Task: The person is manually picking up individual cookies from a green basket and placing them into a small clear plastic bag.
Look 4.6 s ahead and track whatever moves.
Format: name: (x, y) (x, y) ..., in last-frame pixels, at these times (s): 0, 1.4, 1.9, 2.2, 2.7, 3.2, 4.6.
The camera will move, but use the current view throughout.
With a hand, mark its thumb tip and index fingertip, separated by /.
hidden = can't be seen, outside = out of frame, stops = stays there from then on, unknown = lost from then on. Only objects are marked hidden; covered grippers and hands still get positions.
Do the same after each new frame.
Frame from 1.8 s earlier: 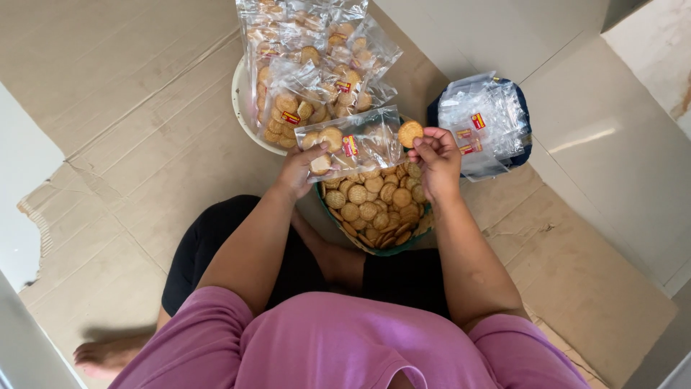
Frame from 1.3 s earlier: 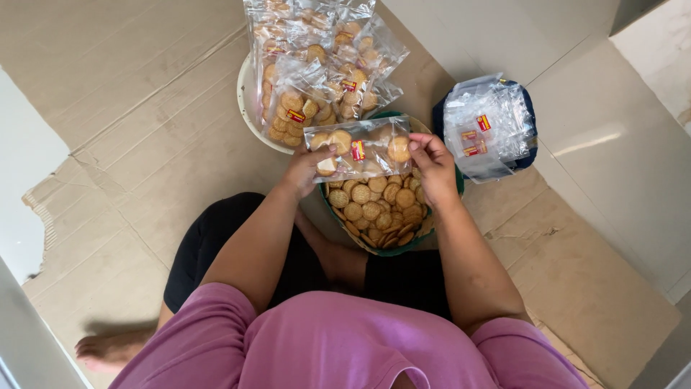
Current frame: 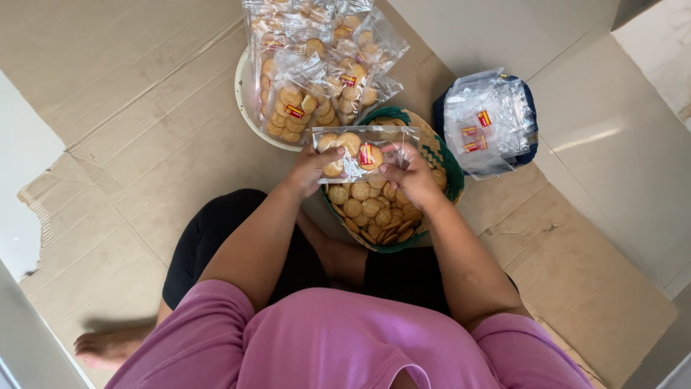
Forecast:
small clear plastic bag with red label: (365, 153) (367, 160) (360, 147) (352, 136) (347, 134) (349, 139) (366, 157)
round golden cookie: (370, 158) (351, 169) (345, 160) (337, 151) (336, 150) (337, 153) (352, 167)
round golden cookie: hidden hidden hidden hidden hidden (409, 140) (380, 152)
left hand: (344, 151)/(340, 145) (351, 164)/(344, 148) (341, 149)/(333, 135) (330, 142)/(324, 130) (327, 141)/(320, 131) (329, 145)/(321, 133) (349, 160)/(343, 145)
right hand: (380, 168)/(383, 148) (384, 188)/(373, 160) (394, 166)/(397, 164) (407, 149)/(407, 134) (367, 189)/(362, 170) (417, 140)/(422, 130) (389, 164)/(388, 153)

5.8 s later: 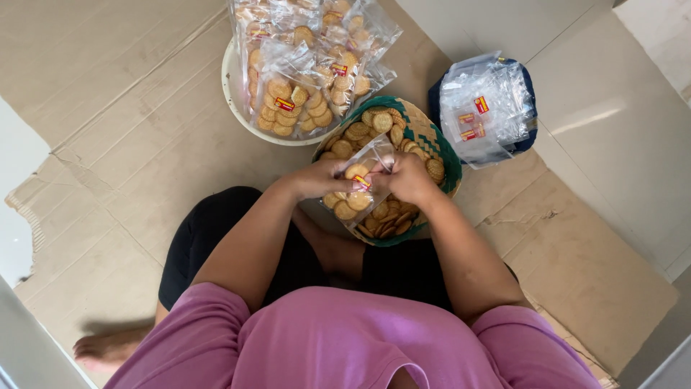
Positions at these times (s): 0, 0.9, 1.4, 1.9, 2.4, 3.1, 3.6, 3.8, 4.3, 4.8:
small clear plastic bag with red label: (361, 182) (356, 162) (360, 173) (360, 174) (358, 176) (358, 177) (353, 167) (342, 148) stops
round golden cookie: (360, 199) (351, 184) (351, 193) (351, 191) (351, 194) (351, 194) (348, 187) (341, 171) stops
round golden cookie: (356, 174) (347, 159) (350, 169) (351, 168) (351, 170) (354, 168) (345, 163) (329, 145) stops
round golden cookie: hidden hidden (400, 137) (377, 167) (374, 174) (366, 182) (359, 173) (347, 155) stops
left hand: (357, 190)/(357, 182) (352, 176)/(351, 166) (352, 186)/(352, 174) (352, 185)/(353, 171) (355, 185)/(357, 172) (355, 186)/(358, 170) (355, 177)/(357, 160) (343, 157)/(342, 138) (345, 159)/(343, 142) (347, 161)/(344, 143)
right hand: (369, 183)/(372, 176) (407, 153)/(403, 143) (406, 136)/(415, 128) (378, 173)/(378, 158) (375, 174)/(372, 164) (376, 180)/(375, 173) (388, 157)/(391, 151) (395, 155)/(397, 150) (376, 191)/(379, 178) (379, 183)/(375, 173)

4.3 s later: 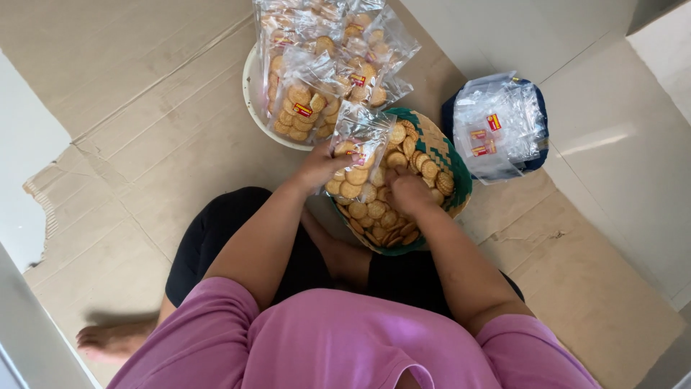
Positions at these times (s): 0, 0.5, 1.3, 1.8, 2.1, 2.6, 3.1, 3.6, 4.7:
small clear plastic bag with red label: (358, 152) (359, 152) (368, 173) (368, 178) (367, 184) (364, 184) (367, 183) (368, 183) (355, 156)
round golden cookie: (357, 175) (358, 174) (358, 198) (357, 200) (355, 204) (356, 203) (359, 203) (358, 204) (355, 181)
round golden cookie: (344, 150) (345, 150) (357, 171) (358, 174) (359, 178) (361, 177) (363, 177) (360, 178) hidden
round golden cookie: (364, 158) (365, 157) (371, 184) (372, 188) (371, 192) (371, 194) (373, 193) (372, 193) (361, 163)
round golden cookie: hidden hidden (417, 138) (415, 140) (401, 155) (381, 172) (384, 173) (379, 168) (349, 138)
left hand: (360, 161)/(357, 144) (361, 163)/(359, 145) (369, 189)/(373, 171) (366, 197)/(376, 176) (367, 200)/(376, 179) (370, 192)/(371, 181) (371, 190)/(371, 181) (374, 190)/(373, 178) (353, 150)/(353, 142)
right hand: (387, 194)/(390, 182) (391, 186)/(387, 176) (427, 137)/(433, 127) (422, 142)/(429, 131) (404, 154)/(407, 144) (392, 180)/(394, 166) (395, 176)/(399, 165) (397, 173)/(399, 161) (390, 195)/(406, 185)

